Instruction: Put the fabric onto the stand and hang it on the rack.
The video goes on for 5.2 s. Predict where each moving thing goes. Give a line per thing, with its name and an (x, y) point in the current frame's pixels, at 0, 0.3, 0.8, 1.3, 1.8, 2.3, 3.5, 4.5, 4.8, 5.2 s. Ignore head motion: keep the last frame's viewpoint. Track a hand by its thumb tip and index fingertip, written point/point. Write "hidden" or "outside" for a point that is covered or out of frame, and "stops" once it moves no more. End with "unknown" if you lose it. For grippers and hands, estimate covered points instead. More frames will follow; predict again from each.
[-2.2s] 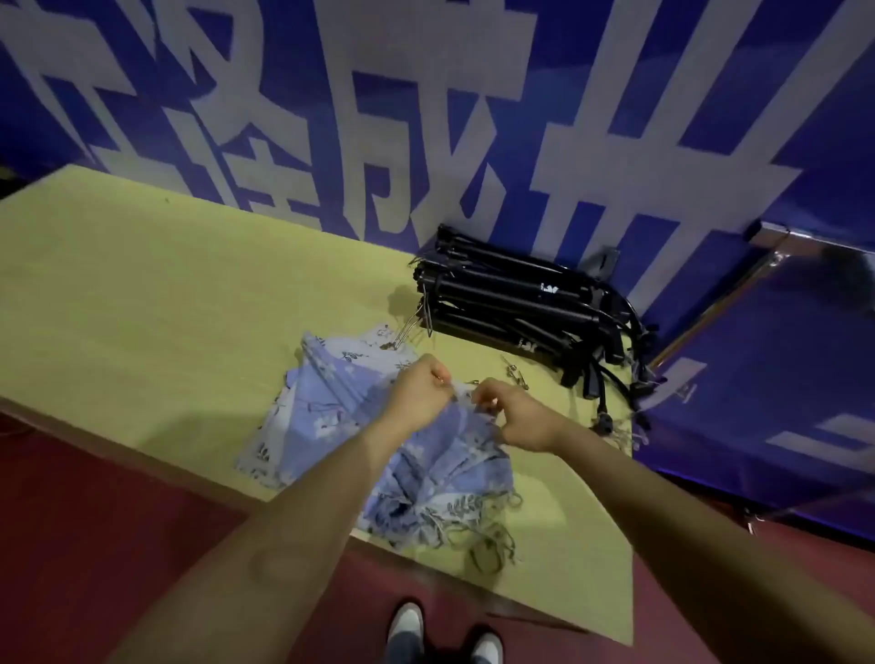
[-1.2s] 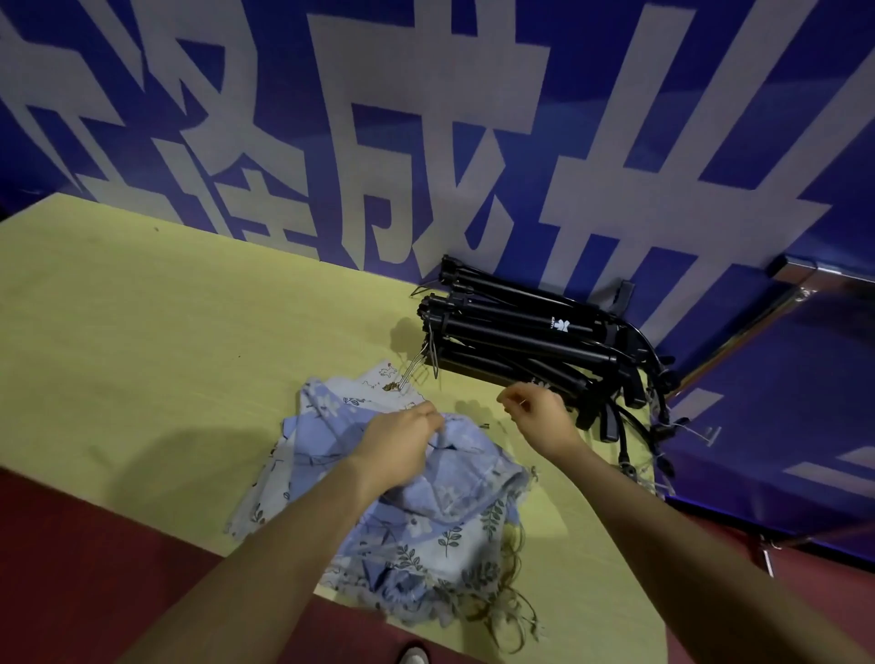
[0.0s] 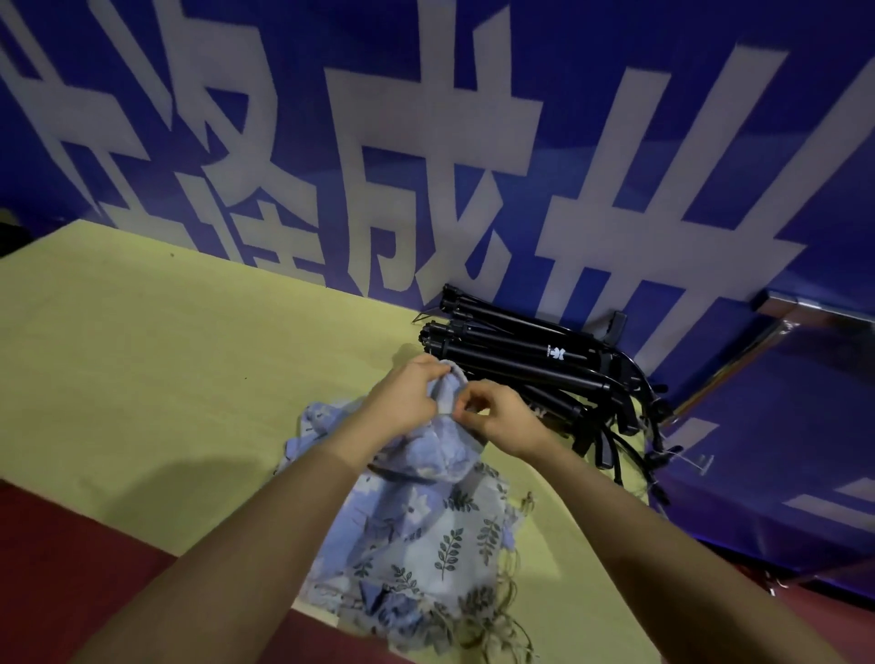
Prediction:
blue floral drawstring bag: (424, 445) (426, 409) (449, 416) (457, 414) (449, 424) (433, 438) (456, 445) (448, 420) (438, 429) (420, 449)
black hand pump with hose: (520, 367) (520, 367) (517, 361) (524, 368) (568, 405) (574, 426) (548, 325) (475, 282) (484, 292) (448, 335)
left hand: (424, 398)/(449, 366) (414, 352)/(434, 312) (433, 371)/(438, 349) (442, 369)/(444, 356) (437, 390)/(430, 343) (435, 401)/(447, 339) (498, 379)/(472, 366) (452, 350)/(428, 336) (467, 359)/(440, 327) (408, 284)/(389, 253)
right hand: (457, 415)/(456, 416) (458, 376)/(445, 347) (515, 375)/(521, 339) (524, 362)/(521, 322) (560, 397)/(566, 355) (562, 430)/(549, 384) (529, 376)/(536, 357) (516, 314)/(501, 294) (471, 302)/(476, 295) (432, 354)/(446, 351)

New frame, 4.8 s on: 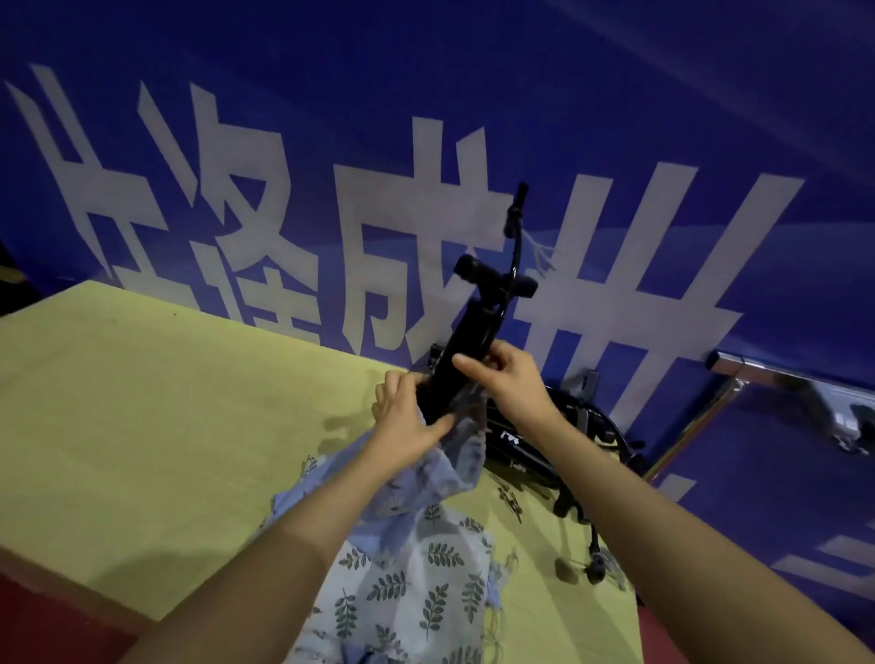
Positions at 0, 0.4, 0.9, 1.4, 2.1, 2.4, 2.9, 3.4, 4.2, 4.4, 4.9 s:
blue floral drawstring bag: (424, 476) (413, 494) (414, 483) (426, 446) (446, 461) (489, 458) (727, 524) outside (724, 550) (718, 555) (712, 539)
black hand pump with hose: (465, 349) (439, 387) (445, 376) (441, 330) (470, 323) (457, 277) (625, 388) (847, 661) (798, 540) (788, 529) (755, 518)
left hand: (451, 411)/(427, 381) (399, 342)/(383, 316) (438, 334)/(440, 322) (427, 338)/(421, 322) (498, 346)/(477, 330) (528, 316)/(499, 300) (849, 442)/(765, 456) outside (865, 448)/(869, 467) (844, 439)/(851, 459) (802, 456)/(799, 456)
right hand: (454, 358)/(458, 352) (419, 406)/(432, 403) (490, 372)/(476, 358) (501, 226)/(502, 274) (533, 234)/(535, 288) (634, 187)/(641, 254) outside outside outside outside/(865, 452) (864, 468)/(866, 474)

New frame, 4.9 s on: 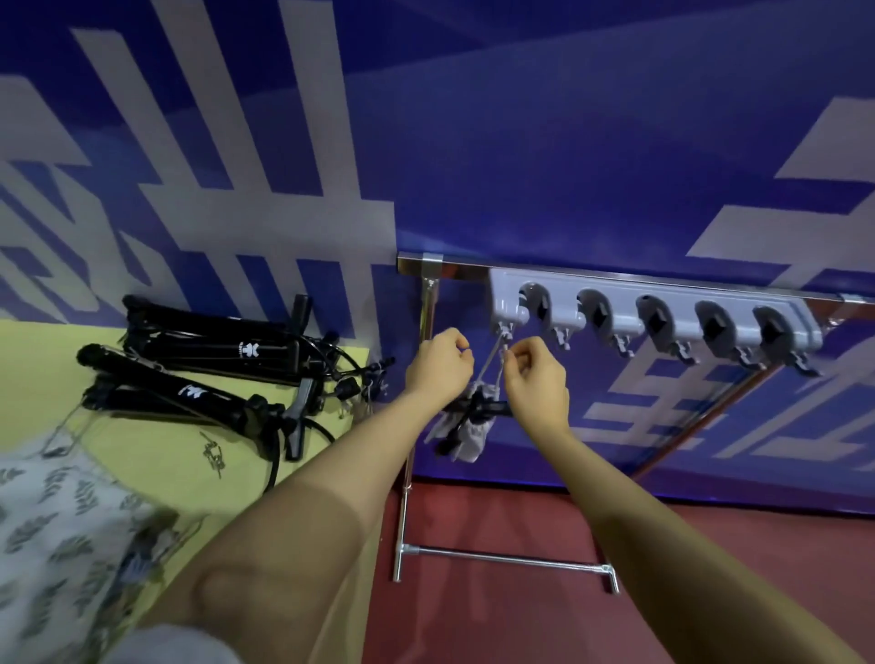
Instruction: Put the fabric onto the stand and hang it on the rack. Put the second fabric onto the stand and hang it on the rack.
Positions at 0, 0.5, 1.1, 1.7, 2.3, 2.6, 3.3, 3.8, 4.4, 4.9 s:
white leaf-print drawstring bag: (55, 541) (55, 541) (30, 546) (1, 536) outside (17, 522) (36, 528) (35, 521) (27, 511) (46, 508)
black hand pump with hose: (180, 390) (180, 390) (180, 390) (180, 390) (180, 390) (180, 390) (180, 390) (180, 390) (179, 389) (224, 384)
small metal inflation needle: hidden hidden hidden hidden hidden hidden (225, 461) (142, 461) hidden hidden
left hand: (467, 348)/(470, 349) (305, 397)/(310, 409) (80, 539)/(87, 537) (44, 491)/(56, 468) (27, 503)/(60, 448) (38, 473)/(63, 411) (95, 471)/(115, 413) (78, 482)/(94, 412) (53, 446)/(74, 391) (61, 424)/(86, 390)
right hand: (510, 350)/(510, 356) (352, 404)/(345, 412) (142, 529)/(130, 510) (79, 472)/(98, 487) (84, 458)/(98, 455) (165, 448)/(180, 440) (233, 470)/(249, 456) (139, 462)/(143, 457) (114, 407)/(121, 391) (181, 403)/(201, 368)

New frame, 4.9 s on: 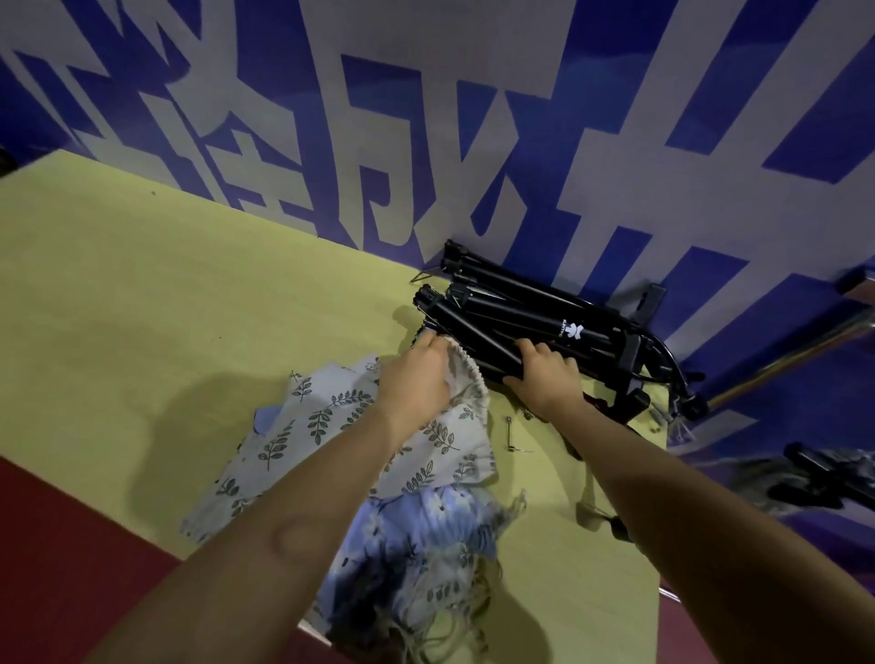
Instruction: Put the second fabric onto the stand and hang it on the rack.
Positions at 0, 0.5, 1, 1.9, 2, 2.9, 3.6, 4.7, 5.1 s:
white leaf-print drawstring bag: (349, 431) (355, 435) (341, 452) (320, 465) (322, 456) (347, 465) (386, 490) (374, 485) (379, 480)
black hand pump with hose: (513, 356) (537, 332) (588, 382) (571, 403) (575, 386) (513, 252) (501, 280) (447, 317) (442, 310)
left hand: (431, 376)/(444, 344) (448, 386)/(462, 347) (468, 418)/(466, 355) (492, 475)/(496, 381) (502, 450)/(488, 396) (473, 385)/(448, 369) (457, 391)/(426, 322) (455, 350)/(439, 259) (441, 335)/(430, 250)
right hand: (505, 374)/(521, 340) (542, 376)/(559, 338) (606, 462)/(621, 418) (586, 448)/(565, 428) (555, 425)/(544, 408) (490, 412)/(489, 418) (463, 339)/(483, 342) (418, 445)/(441, 382) (453, 420)/(465, 400)

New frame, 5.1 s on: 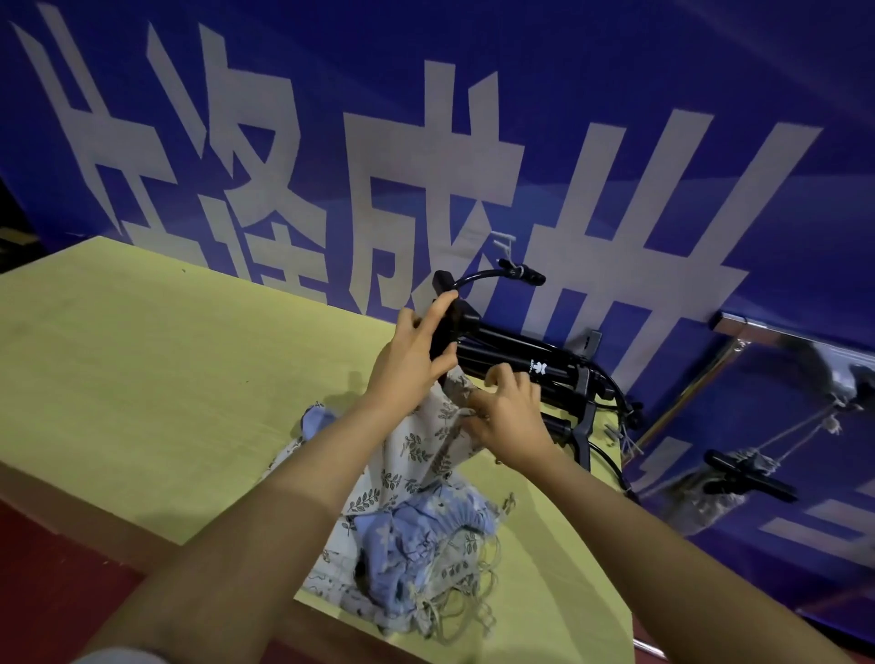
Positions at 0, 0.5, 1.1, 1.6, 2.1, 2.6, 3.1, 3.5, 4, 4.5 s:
white leaf-print drawstring bag: (410, 452) (417, 455) (420, 446) (411, 420) (422, 411) (430, 415) (483, 408) (630, 441) (721, 511) (765, 567)
black hand pump with hose: (448, 335) (448, 332) (447, 326) (440, 286) (429, 279) (445, 278) (468, 257) (590, 381) (798, 497) (869, 576)
left hand: (455, 340)/(449, 285) (454, 345)/(445, 291) (454, 347)/(446, 292) (445, 307)/(442, 254) (439, 303)/(436, 246) (499, 319)/(463, 298) (551, 274)/(503, 261) (712, 295)/(693, 294) (874, 422)/(843, 417) outside
right hand: (461, 410)/(467, 400) (456, 410)/(457, 411) (490, 373)/(480, 374) (513, 317)/(505, 312) (547, 253)/(531, 232) (536, 186)/(506, 235) (615, 127)/(567, 155) (770, 147)/(770, 218) outside outside

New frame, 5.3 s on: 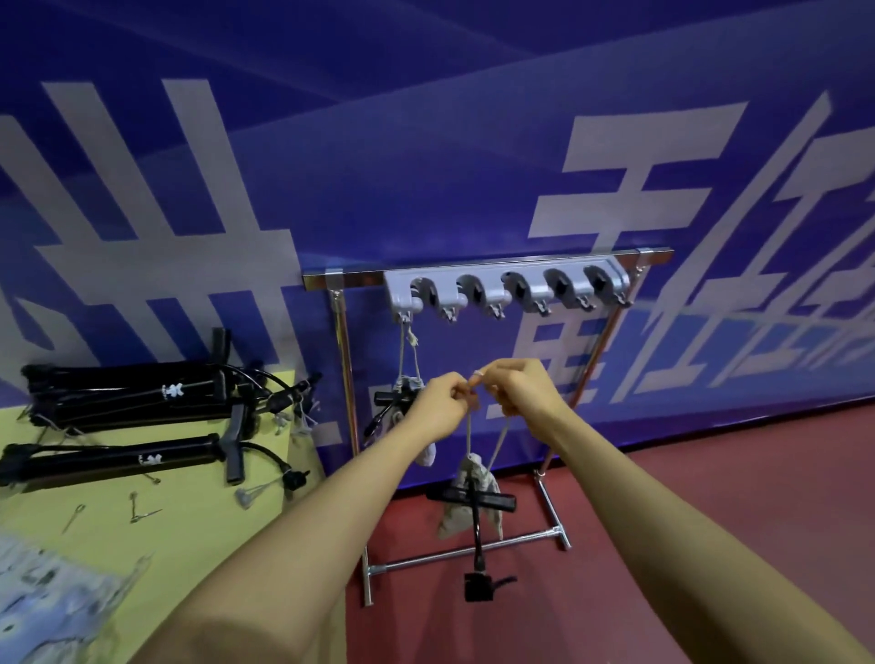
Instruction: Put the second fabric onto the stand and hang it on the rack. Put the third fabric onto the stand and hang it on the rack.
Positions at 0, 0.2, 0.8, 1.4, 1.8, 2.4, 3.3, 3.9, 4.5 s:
white leaf-print drawstring bag: (472, 504) (476, 493) (428, 436) (441, 439) stops
black hand pump with hose: (473, 500) (488, 464) (454, 401) (447, 420) stops
blue floral drawstring bag: (27, 630) (27, 630) (27, 630) (27, 630) (27, 630) outside (12, 575) (25, 571) (28, 564)
small metal inflation needle: (148, 515) (148, 515) (148, 515) (148, 515) (148, 515) (148, 515) (151, 514) (153, 513) (69, 515)
left hand: (468, 401)/(472, 402) (460, 360)/(466, 364) (432, 331)/(443, 336) (375, 349)/(379, 350) (199, 428)/(209, 435) (7, 602)/(30, 587) outside/(10, 502) outside outside
right hand: (484, 376)/(474, 388) (482, 354)/(486, 363) (461, 323)/(457, 330) (415, 357)/(412, 363) (265, 423)/(262, 420) (55, 635)/(82, 585) (42, 481)/(53, 473) (162, 513)/(169, 502) (59, 516)/(63, 521)

